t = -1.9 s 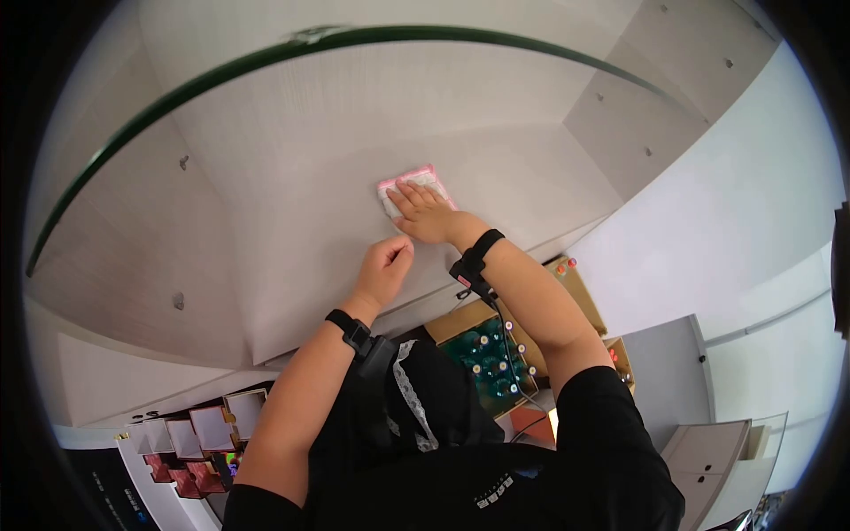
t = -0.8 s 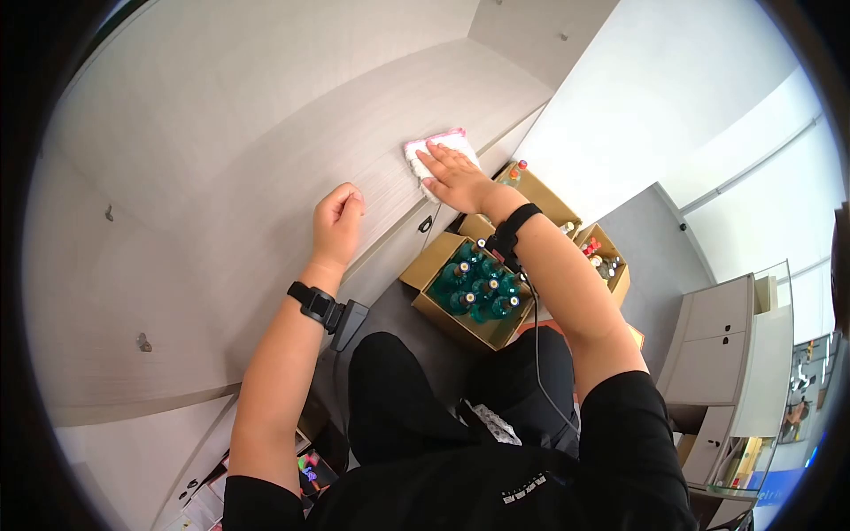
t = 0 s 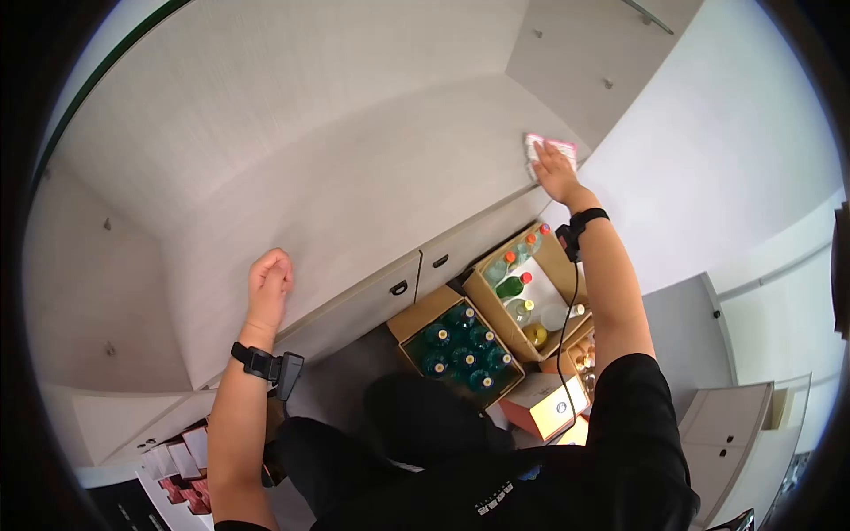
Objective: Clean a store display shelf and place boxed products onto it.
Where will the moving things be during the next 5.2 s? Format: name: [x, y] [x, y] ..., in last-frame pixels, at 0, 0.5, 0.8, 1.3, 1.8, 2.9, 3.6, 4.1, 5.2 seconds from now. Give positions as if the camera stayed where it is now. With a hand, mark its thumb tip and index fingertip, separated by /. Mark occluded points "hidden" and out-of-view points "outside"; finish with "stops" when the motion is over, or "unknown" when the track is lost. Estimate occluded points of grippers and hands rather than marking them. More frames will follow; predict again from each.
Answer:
white cloth with pink trim: [551, 155] [579, 140] [484, 153] [485, 145] [565, 135] [544, 124] [438, 111] [500, 105] [346, 217]
left hand: [287, 262]/[285, 277] [287, 261]/[289, 280] [286, 268]/[286, 285] [290, 275]/[290, 288] [293, 272]/[292, 288] [288, 276]/[290, 292] [290, 281]/[290, 293] [297, 279]/[297, 293] [288, 287]/[297, 304]
right hand: [532, 163]/[534, 144] [564, 147]/[566, 129] [474, 178]/[463, 151] [472, 162]/[464, 137] [543, 138]/[551, 126] [527, 128]/[528, 112] [430, 125]/[417, 107] [485, 111]/[484, 96] [345, 251]/[327, 224]

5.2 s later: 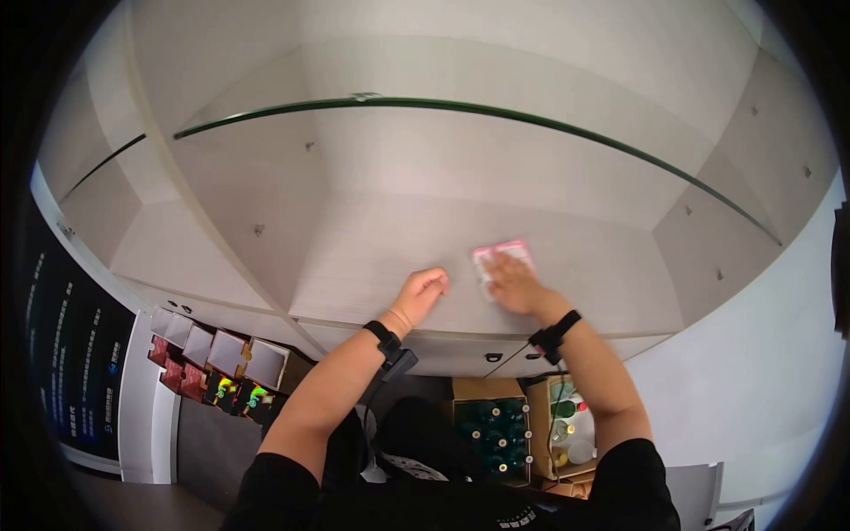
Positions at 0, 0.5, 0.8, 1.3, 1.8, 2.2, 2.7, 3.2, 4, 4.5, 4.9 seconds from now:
white cloth with pink trim: [502, 265] [418, 291] [390, 297] [299, 320] hidden hidden hidden hidden hidden hidden hidden
left hand: [445, 281]/[442, 296] [407, 320]/[406, 305] [394, 337]/[395, 309] [384, 361]/[386, 342] [123, 380]/[123, 317] unknown
right hand: [487, 287]/[484, 261] [405, 322]/[399, 301] [404, 332]/[395, 308] [395, 365]/[389, 359] [141, 459]/[110, 321] unknown

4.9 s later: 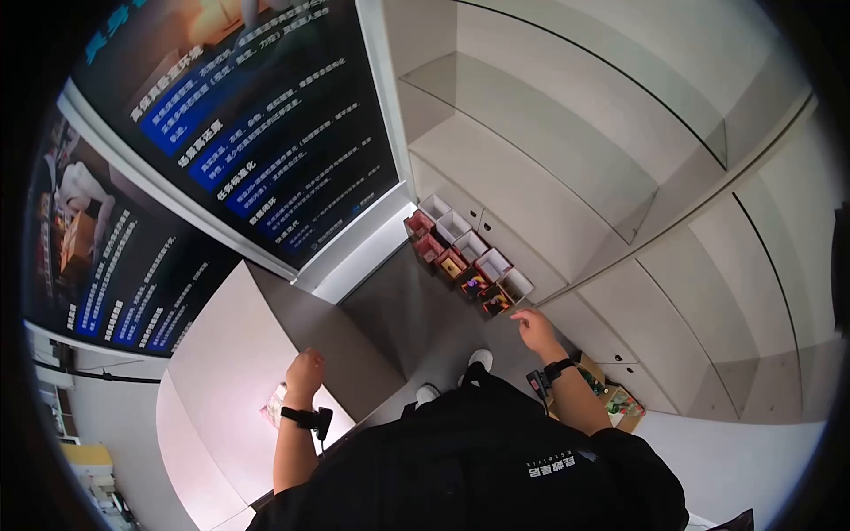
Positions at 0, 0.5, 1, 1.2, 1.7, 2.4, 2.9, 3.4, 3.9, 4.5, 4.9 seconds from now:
dark red liquor box: [418, 224] [418, 224] [418, 224] [418, 224] [418, 224] [418, 224] [422, 222] [400, 190] [371, 118] [369, 64] [365, 42]
left hand: [321, 361]/[319, 361] [425, 319]/[423, 318] [413, 297]/[412, 296] [397, 291]/[396, 291] [354, 268]/[355, 269] [366, 311]/[366, 310] [370, 315]/[370, 316] [357, 253]/[356, 251] [357, 152]/[347, 129] [349, 86]/[352, 78] [337, 61]/[336, 56]
right hand: [522, 320]/[513, 315] [554, 309]/[547, 303] [555, 311]/[551, 308] [547, 307]/[542, 306] [474, 245]/[474, 247] [423, 239]/[426, 237] [426, 238]/[431, 240] [411, 202]/[416, 204] [385, 125]/[392, 125] [377, 71]/[383, 67] [389, 66]/[392, 26]

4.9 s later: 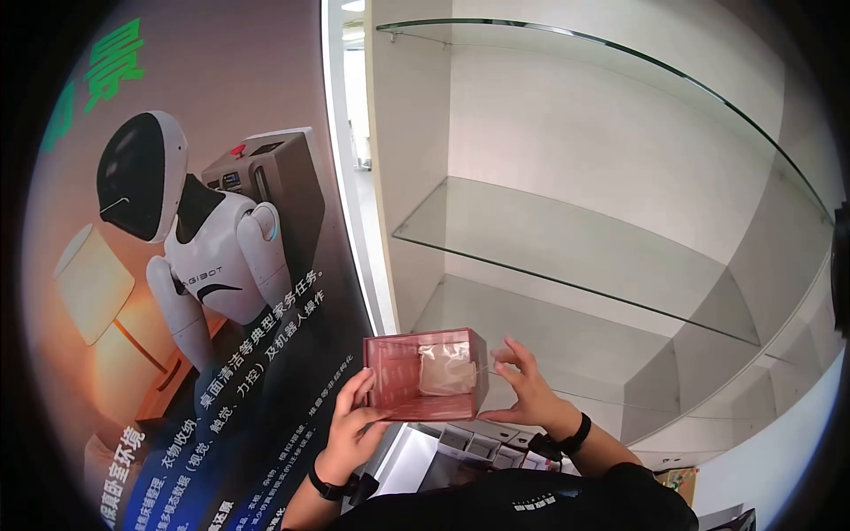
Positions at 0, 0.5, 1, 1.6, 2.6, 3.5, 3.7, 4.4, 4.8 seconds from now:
dark red liquor box: [425, 377] [468, 368] [522, 249] [519, 172] [509, 167] [495, 139] [490, 133] [482, 128] [466, 127]
left hand: [392, 421]/[390, 416] [416, 414]/[408, 397] [516, 359]/[508, 313] [514, 239]/[496, 172] [540, 228]/[537, 153] [509, 183]/[533, 152] [505, 176]/[526, 146] [500, 163]/[518, 140] [487, 155]/[500, 141]
right hand: [481, 413]/[490, 365] [519, 414]/[551, 345] [598, 379]/[657, 278] [562, 254]/[617, 191] [540, 222]/[564, 188] [655, 363]/[659, 341] [655, 392]/[660, 372] [647, 436]/[652, 422] [635, 456]/[640, 446]

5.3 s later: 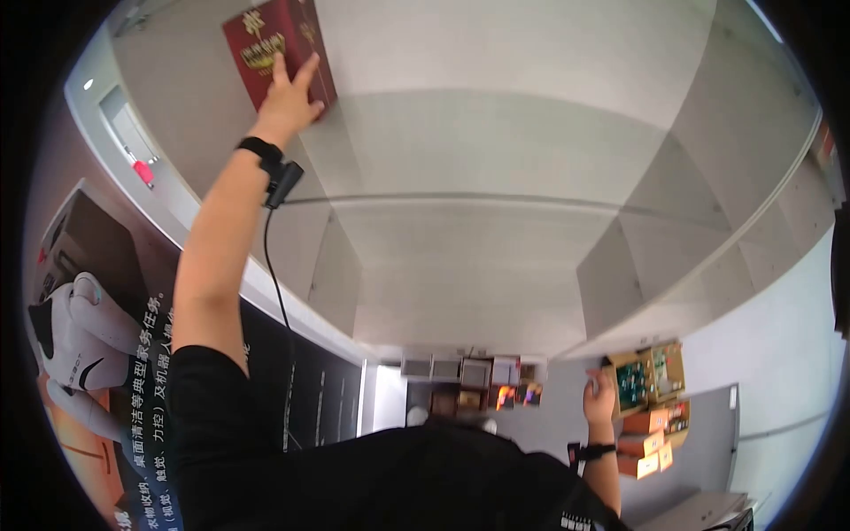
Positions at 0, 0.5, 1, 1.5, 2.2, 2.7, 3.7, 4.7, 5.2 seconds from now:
dark red liquor box: [444, 402] [444, 402] [444, 402] [444, 402] [442, 387] [441, 384] [467, 374] [255, 259] [329, 166]
left hand: [316, 102]/[316, 56] [395, 237]/[414, 204] [442, 369]/[454, 369] [460, 387]/[464, 386] [451, 405]/[445, 401] [437, 397]/[431, 395] [453, 381]/[470, 376] [254, 314]/[171, 240] [275, 204]/[175, 116]
right hand: [592, 382]/[590, 373] [556, 380]/[552, 374] [532, 388]/[529, 385] [528, 426]/[525, 424] [524, 444]/[522, 441] [528, 428]/[526, 425] [490, 390]/[489, 328] [334, 315]/[394, 64] [404, 172]/outside

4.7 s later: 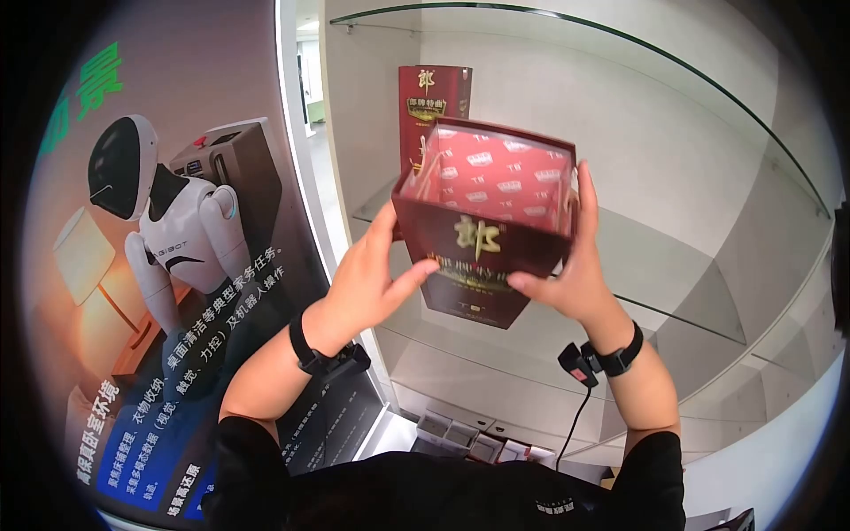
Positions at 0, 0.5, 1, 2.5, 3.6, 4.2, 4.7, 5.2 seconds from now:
dark red liquor box: [481, 226] [527, 190] [499, 167] [500, 139] [495, 126] [495, 109] [495, 109] hidden
left hand: [431, 269]/[404, 188] [499, 204]/[469, 122] [465, 154]/[440, 84] [485, 123]/[523, 89] [484, 110]/[516, 81] [584, 250]/[604, 236] [525, 404]/[531, 407] [506, 440]/[508, 442]
right hand: [508, 280]/[583, 162] [574, 216]/[627, 122] [525, 153]/[562, 102] [577, 251]/[577, 232] [580, 247]/[580, 232] [580, 271]/[576, 256] [564, 418]/[562, 412] [542, 496]/[539, 493]

